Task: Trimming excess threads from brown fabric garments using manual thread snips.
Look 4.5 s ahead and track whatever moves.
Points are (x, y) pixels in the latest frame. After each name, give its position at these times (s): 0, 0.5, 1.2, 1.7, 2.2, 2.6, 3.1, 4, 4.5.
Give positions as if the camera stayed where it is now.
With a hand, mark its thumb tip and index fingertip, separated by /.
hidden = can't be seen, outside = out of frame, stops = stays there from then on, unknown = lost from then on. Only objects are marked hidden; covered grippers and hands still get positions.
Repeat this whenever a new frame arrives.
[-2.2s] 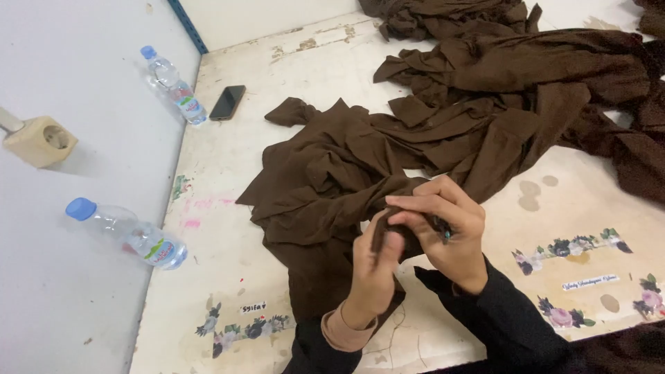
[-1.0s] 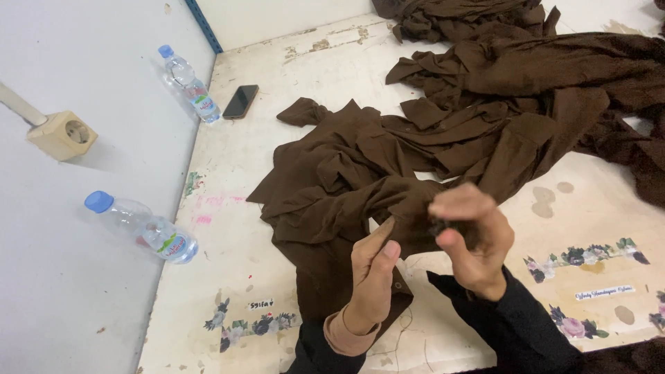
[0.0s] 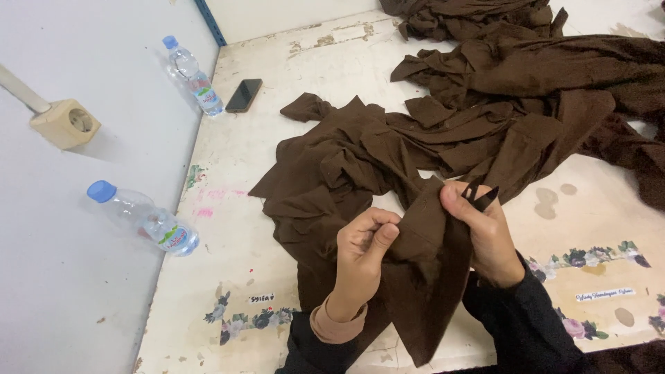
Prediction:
teal and black thread snips: (480, 199) (453, 221) (496, 187) (480, 185) (511, 176) (507, 168) (498, 167) (460, 224) (459, 228)
left hand: (395, 223)/(401, 235) (381, 210)/(383, 223) (374, 206)/(393, 235) (368, 237)/(357, 181) (356, 227)/(352, 193) (381, 207)/(395, 228) (391, 201)/(393, 201) (402, 221)/(382, 209) (402, 223)/(404, 219)
right hand: (446, 187)/(435, 206) (413, 233)/(402, 197) (494, 152)/(484, 159) (485, 142)/(493, 184) (496, 155)/(466, 146) (480, 152)/(467, 149) (465, 149)/(461, 159) (401, 217)/(404, 214) (402, 211)/(405, 217)

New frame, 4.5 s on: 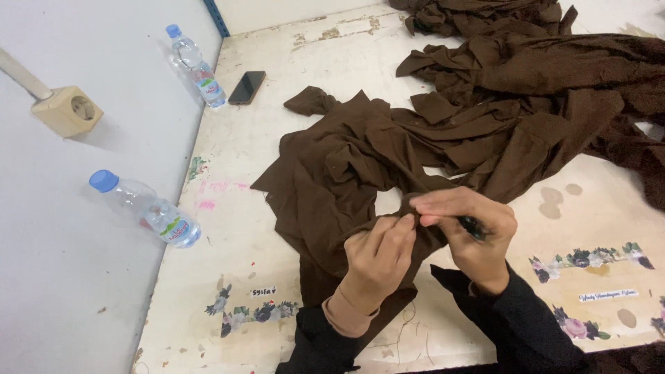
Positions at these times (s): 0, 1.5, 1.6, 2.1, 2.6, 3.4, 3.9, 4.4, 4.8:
brown button-up shirt: (345, 192) (344, 192) (343, 193) (347, 195) (347, 196) (366, 192) (386, 200) (356, 176) (348, 191)
teal and black thread snips: (472, 225) (463, 236) (480, 238) (447, 235) (429, 246) (499, 171) (493, 201) (511, 212) (499, 211)
left hand: (412, 220)/(414, 216) (408, 248)/(405, 250) (428, 263)/(424, 258) (390, 305)/(357, 294) (358, 295)/(354, 281) (349, 190)/(350, 181) (397, 273)/(371, 166) (372, 208)/(373, 187) (426, 235)/(425, 238)
right hand: (413, 207)/(417, 213) (431, 241)/(439, 212) (440, 218)/(441, 216) (435, 244)/(426, 225) (413, 251)/(409, 235) (482, 154)/(461, 167) (462, 186)/(458, 175) (461, 193)/(470, 222) (449, 198)/(465, 229)

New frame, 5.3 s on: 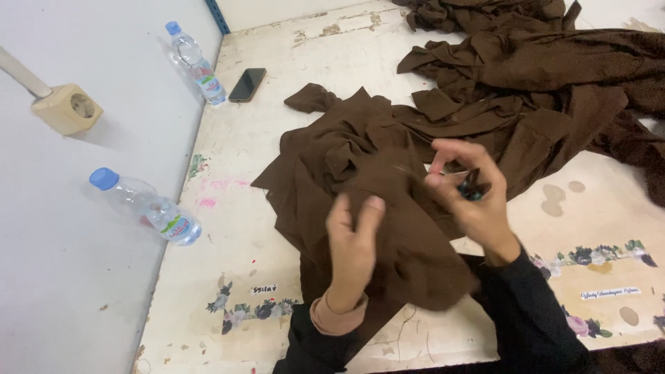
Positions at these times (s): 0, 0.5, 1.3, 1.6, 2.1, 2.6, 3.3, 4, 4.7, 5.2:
brown button-up shirt: (359, 185) (355, 197) (348, 189) (346, 189) (342, 190) (348, 188) (348, 188) (350, 181) (349, 190) (351, 188)
teal and black thread snips: (471, 188) (474, 218) (489, 208) (471, 209) (468, 220) (446, 213) (458, 216) (508, 206) (456, 232) (455, 222)
left hand: (380, 202)/(357, 191) (342, 200)/(319, 176) (435, 248)/(403, 188) (426, 224)/(415, 218) (410, 226)/(402, 217) (396, 226)/(388, 225) (403, 225)/(398, 224) (363, 205)/(366, 214) (409, 215)/(407, 211) (396, 208)/(403, 211)
right hand: (426, 176)/(437, 141) (426, 244)/(421, 237) (437, 198)/(435, 203) (430, 197)/(425, 206) (420, 211)/(428, 215) (448, 225)/(428, 207) (458, 230)/(442, 208) (458, 210)/(459, 214) (421, 199)/(413, 200) (416, 198)/(410, 202)

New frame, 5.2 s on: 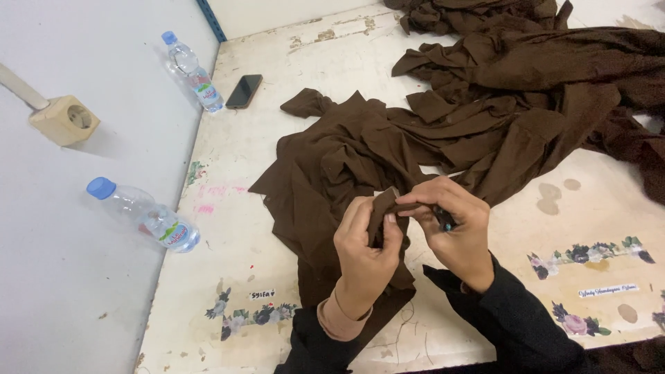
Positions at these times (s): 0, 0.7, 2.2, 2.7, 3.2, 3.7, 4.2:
brown button-up shirt: (343, 187) (353, 197) (340, 189) (339, 182) (339, 195) stops
teal and black thread snips: (444, 218) (464, 194) (434, 239) (447, 211) (539, 165) (573, 165) (574, 182)
left hand: (387, 206)/(394, 209) (395, 218)/(351, 178) (393, 232)/(405, 241) (381, 222)/(397, 219) (432, 247)/(426, 223) (363, 231)/(351, 245) (371, 230)/(397, 224)
right hand: (406, 196)/(400, 199) (431, 188)/(423, 182) (424, 242)/(413, 226) (440, 221)/(430, 198) (501, 163)/(502, 168) (544, 165)/(543, 186) (530, 202)/(555, 205)

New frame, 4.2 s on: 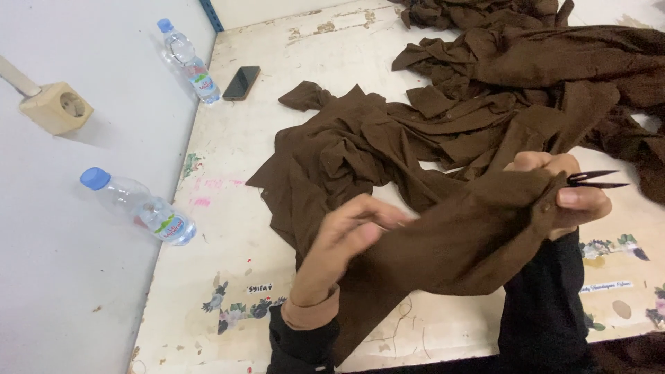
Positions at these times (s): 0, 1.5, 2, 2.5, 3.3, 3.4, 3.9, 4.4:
brown button-up shirt: (345, 185) (345, 188) (342, 186) (342, 184) (350, 188) (351, 185) (353, 184) (358, 184)
teal and black thread snips: (585, 181) (524, 158) (507, 148) (413, 230) (483, 200) (500, 198) (494, 192) (464, 247)
left hand: (378, 226)/(404, 221) (405, 223)/(411, 251) (393, 211)/(405, 230) (388, 231)/(393, 237) (427, 239)/(430, 247) (365, 227)/(378, 254) (372, 213)/(383, 227) (393, 216)/(391, 235)
right hand: (539, 201)/(565, 204) (508, 167)/(504, 184) (478, 132)/(491, 110) (416, 223)/(397, 237) (436, 195)/(430, 190) (454, 183)/(452, 187) (441, 181)/(442, 169) (411, 222)/(412, 208)

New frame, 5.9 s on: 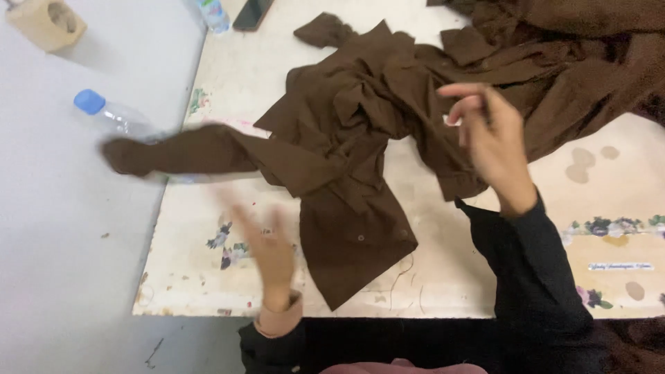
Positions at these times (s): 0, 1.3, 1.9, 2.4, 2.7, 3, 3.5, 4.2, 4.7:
brown button-up shirt: (348, 151) (348, 222) (377, 233) (354, 125) (338, 161) (301, 145) (305, 121) (309, 128) (304, 128)
teal and black thread snips: (485, 112) (418, 116) (406, 120) (558, 88) (465, 166) (514, 128) (453, 132) (445, 154) (414, 162)
left hand: (272, 222)/(228, 204) (297, 214)/(276, 188) (347, 281)/(346, 228) (283, 119)/(242, 48) (341, 180)/(313, 108) (372, 161)/(352, 171) (345, 137)/(335, 158) (342, 147)/(351, 134) (365, 169)/(358, 173)
right hand: (471, 98)/(443, 92) (387, 115)/(393, 112) (386, 136)/(402, 126) (501, 85)/(533, 53) (427, 167)/(431, 180) (479, 103)/(459, 123) (444, 148)/(444, 92) (424, 146)/(420, 140) (398, 166)/(405, 144)

